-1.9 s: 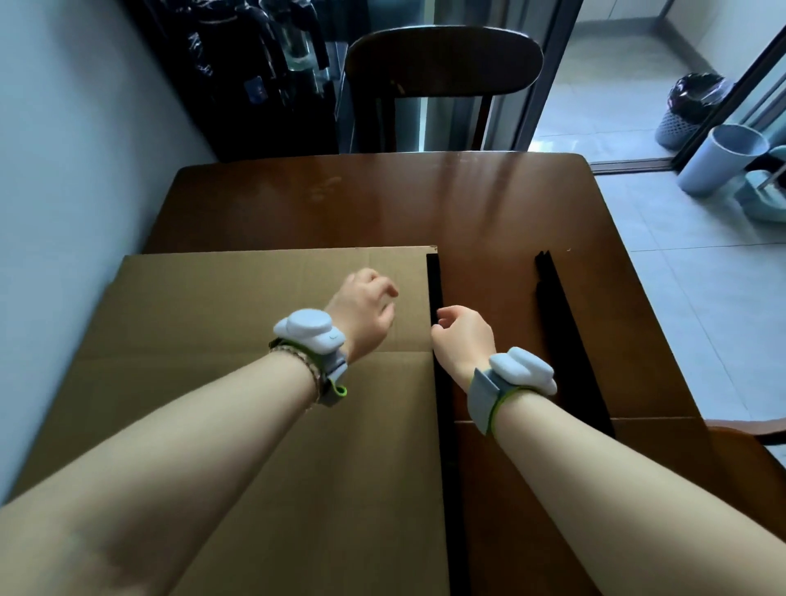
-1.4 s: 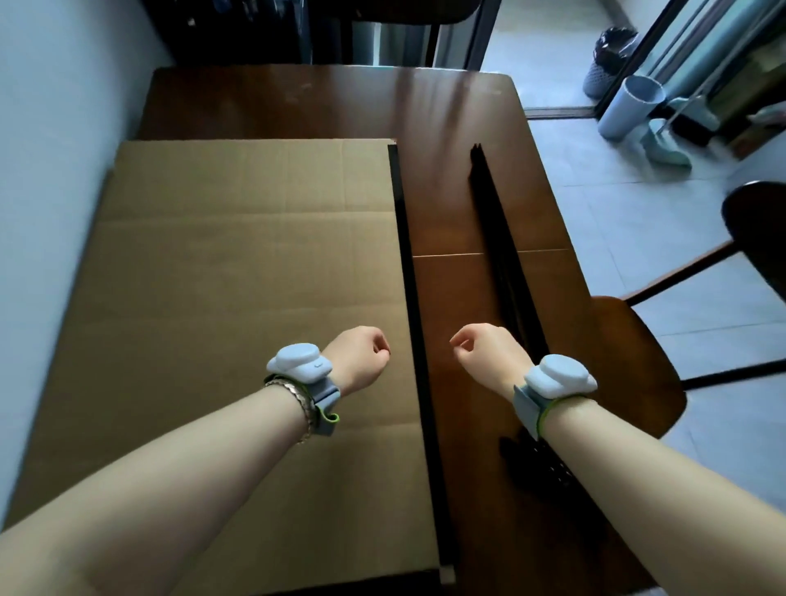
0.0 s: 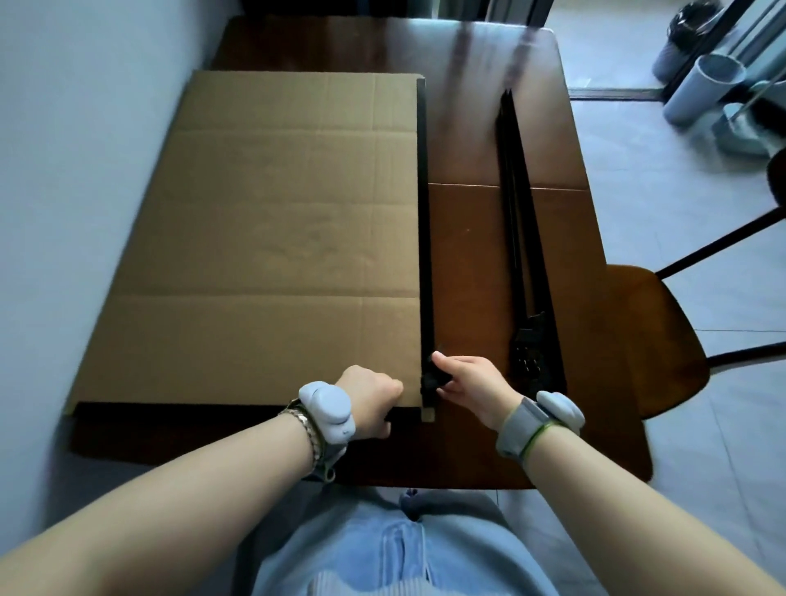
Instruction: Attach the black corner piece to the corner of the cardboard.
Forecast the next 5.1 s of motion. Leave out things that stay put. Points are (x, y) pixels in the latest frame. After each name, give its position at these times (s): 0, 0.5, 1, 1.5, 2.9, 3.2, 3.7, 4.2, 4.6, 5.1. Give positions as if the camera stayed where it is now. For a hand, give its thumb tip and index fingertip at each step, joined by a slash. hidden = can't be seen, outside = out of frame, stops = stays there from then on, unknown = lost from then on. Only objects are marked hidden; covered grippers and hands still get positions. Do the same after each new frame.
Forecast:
brown cardboard sheet: (273, 215) (273, 215) (278, 202) (275, 199) (273, 198) (272, 198) (273, 202) (272, 206) (272, 211) (272, 214)
black corner piece: (436, 376) (428, 358) (421, 364) (481, 375) (434, 398) (433, 398) (434, 391) (429, 392) stops
left hand: (390, 411)/(384, 393) (398, 391)/(397, 407) (396, 384)/(397, 385) (407, 385)/(400, 388) (420, 402)/(388, 402) (420, 401)/(387, 402) (430, 394)/(395, 403) (390, 384)/(392, 394) (395, 382)/(391, 394) (394, 380)/(397, 388)
right hand: (429, 356)/(427, 365) (426, 340)/(423, 347) (420, 347)/(424, 346) (475, 366)/(483, 358) (440, 396)/(439, 383) (439, 399)/(436, 389) (433, 391)/(439, 382) (427, 393)/(433, 385) (424, 389)/(436, 388) (423, 393)/(426, 387)

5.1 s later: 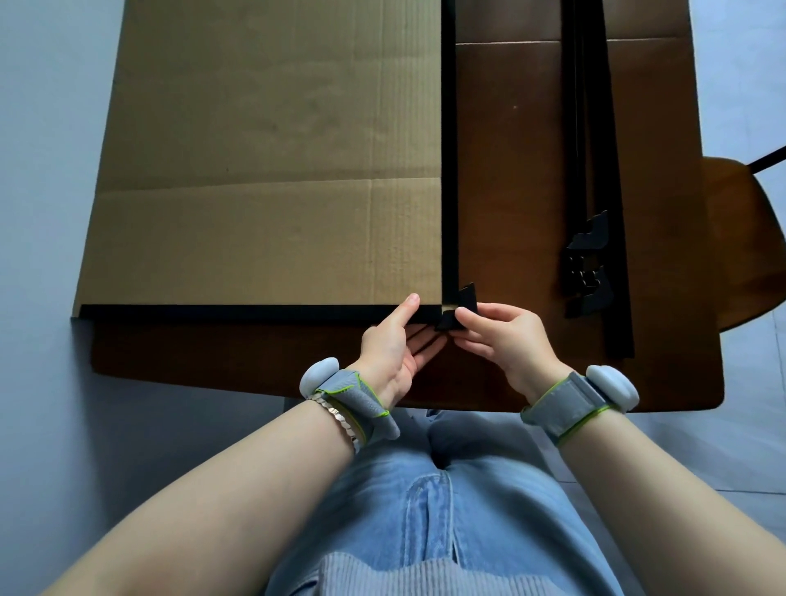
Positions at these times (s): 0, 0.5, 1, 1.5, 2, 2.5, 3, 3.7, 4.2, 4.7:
brown cardboard sheet: (273, 106) (272, 104) (271, 106) (271, 100) (274, 111) (275, 104) (280, 99) (279, 98) (275, 89) (270, 84)
black corner piece: (459, 308) (462, 305) (459, 306) (457, 309) (453, 311) (450, 304) (448, 292) (456, 297) (449, 296) (449, 297)
left hand: (421, 297)/(425, 306) (424, 295)/(423, 304) (423, 294)/(420, 304) (415, 282)/(424, 295) (407, 283)/(421, 294) (410, 281)/(421, 286) (340, 255)/(344, 264) (341, 260)/(346, 269) (342, 256)/(349, 262) (342, 259)/(352, 265)
right hand: (455, 311)/(459, 305) (455, 307)/(465, 303) (446, 305)/(465, 303) (452, 291)/(441, 292) (448, 281)/(443, 291) (434, 269)/(423, 274) (434, 244)/(429, 239) (426, 314)/(417, 242) (446, 277)/(475, 247) (450, 280)/(459, 276)

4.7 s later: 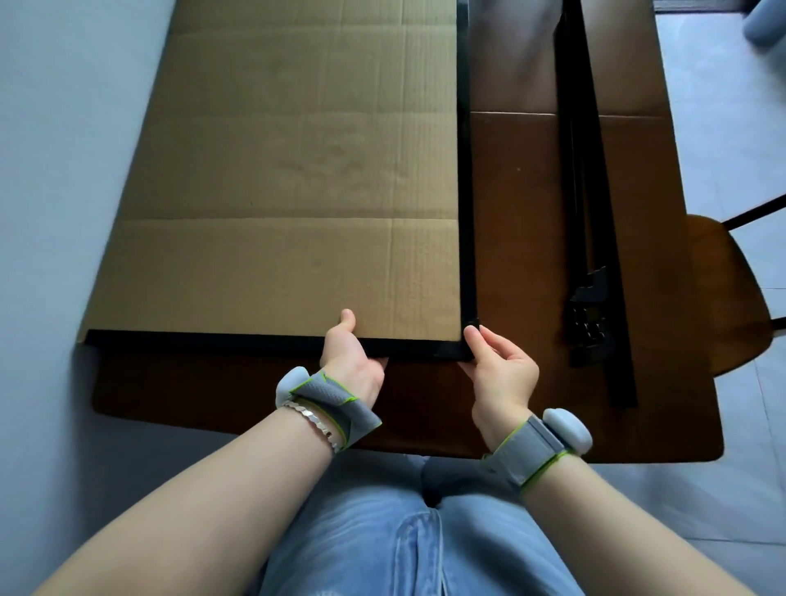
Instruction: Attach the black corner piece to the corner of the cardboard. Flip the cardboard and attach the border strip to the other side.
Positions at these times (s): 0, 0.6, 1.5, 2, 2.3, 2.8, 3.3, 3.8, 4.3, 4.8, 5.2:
brown cardboard sheet: (295, 141) (308, 125) (352, 128) (366, 111) (397, 146) (391, 142) (391, 142) (391, 142) (391, 142) (391, 140) (425, 126)
black corner piece: (464, 348) (486, 341) outside stops
long black border strip: (598, 184) (598, 184) (614, 169) (620, 179) (648, 192) (572, 124) (657, 165) (704, 220) (614, 384) (553, 447) (592, 415)
left hand: (357, 305)/(366, 312) (377, 293)/(389, 305) (460, 323)/(466, 323) (503, 298)/(507, 302) (527, 319)/(546, 323) (484, 256)/(495, 258) (490, 266)/(514, 271) (481, 232)/(495, 230) (458, 278)/(425, 294) (416, 362)/(408, 335) (345, 213)/(296, 203)
right hand: (463, 330)/(470, 325) (475, 312)/(491, 305) (633, 267)/(650, 262) (594, 248)/(604, 266) (637, 272)/(669, 269) (628, 216)/(601, 234) (598, 171)/(611, 187) (602, 203)/(623, 205) (500, 286)/(519, 298) (482, 333)/(498, 334) (540, 286)/(571, 287)

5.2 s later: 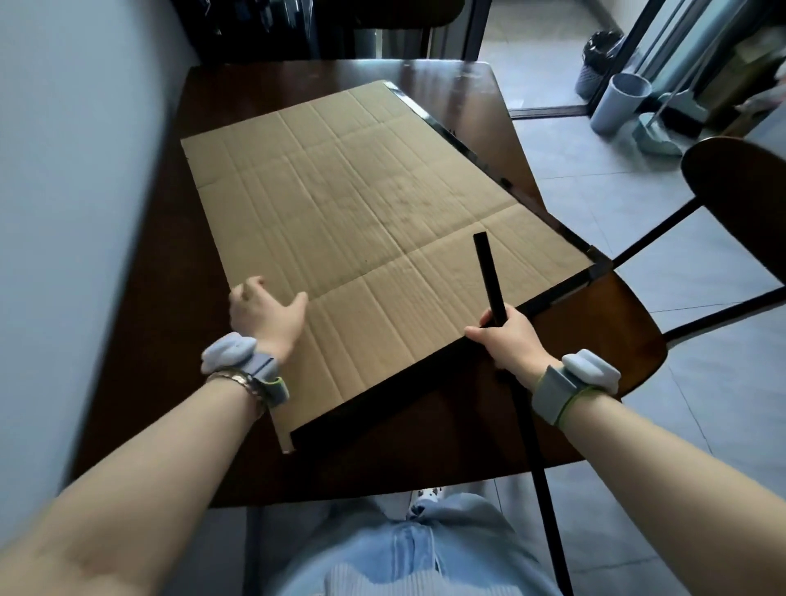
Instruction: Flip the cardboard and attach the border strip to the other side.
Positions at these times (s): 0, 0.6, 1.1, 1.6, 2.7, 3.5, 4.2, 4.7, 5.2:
brown cardboard sheet: (362, 224) (368, 221) (368, 224) (373, 231) (373, 231) (374, 236) (368, 251) stops
long black border strip: (526, 424) (579, 397) (603, 431) (561, 449) (573, 489) (659, 553) (638, 588) (623, 549) outside
left hand: (309, 292)/(267, 289) (303, 297)/(300, 326) (327, 313)/(320, 347) (371, 325)/(352, 317) (432, 347)/(429, 346) (436, 427)/(441, 427) (445, 451)/(433, 442) (439, 448)/(435, 442) (445, 443)/(434, 440)
right hand: (464, 327)/(484, 324) (506, 288)/(534, 286) (502, 317)/(520, 309) (458, 345)/(470, 365) (430, 346)/(429, 350) (473, 448)/(479, 448) (458, 474)/(469, 467) (454, 471)/(462, 462) (443, 460)/(458, 441)

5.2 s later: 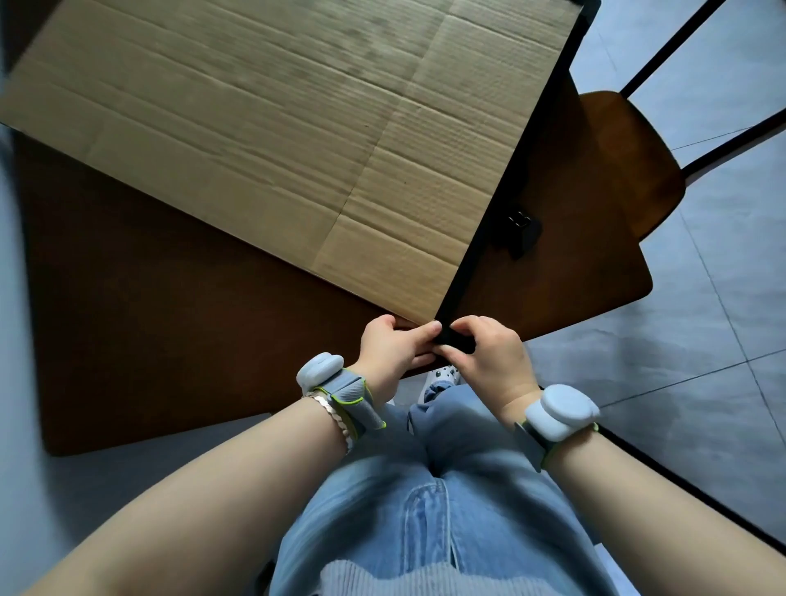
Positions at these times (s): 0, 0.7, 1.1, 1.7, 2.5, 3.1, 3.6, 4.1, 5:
long black border strip: (626, 451) (608, 398) (536, 392) (487, 360) (438, 333) (394, 308) (363, 295) (318, 276) (252, 235)
left hand: (437, 323)/(425, 323) (426, 319)/(407, 312) (389, 299)/(361, 296) (429, 319)/(441, 331) (374, 291)/(378, 306) (338, 277)/(350, 288) (386, 305)/(401, 318) (374, 305)/(394, 312) (358, 291)/(380, 304)
right hand: (437, 342)/(452, 320) (437, 278)/(434, 277) (433, 279)/(445, 279) (427, 266)/(434, 276) (428, 264)/(436, 271) (424, 265)/(435, 271) (420, 266)/(428, 275) (414, 265)/(423, 276) (408, 261)/(417, 272)

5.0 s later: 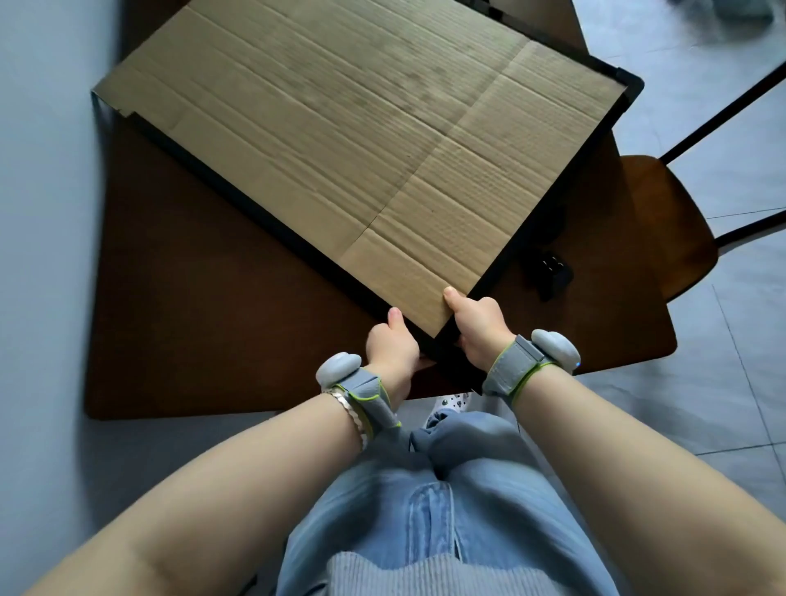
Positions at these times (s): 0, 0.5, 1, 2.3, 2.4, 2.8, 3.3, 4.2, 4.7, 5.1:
long black border strip: (295, 243) (243, 205) (242, 204) (260, 222) stops
left hand: (391, 307)/(409, 323) (355, 288)/(374, 306) (374, 304)/(392, 315) (205, 216)/(202, 201) (163, 190)/(161, 168) (142, 104)/(171, 72) (173, 118)/(189, 129) (246, 214)/(303, 167) (307, 221)/(306, 198) (360, 303)/(326, 312)
right hand: (442, 287)/(448, 298) (424, 290)/(425, 303) (421, 289)/(425, 308) (310, 211)/(335, 212) (269, 188)/(296, 186) (197, 184)/(231, 107) (197, 180)/(233, 114) (292, 263)/(326, 190) (382, 245)/(392, 233) (560, 257)/(579, 249)

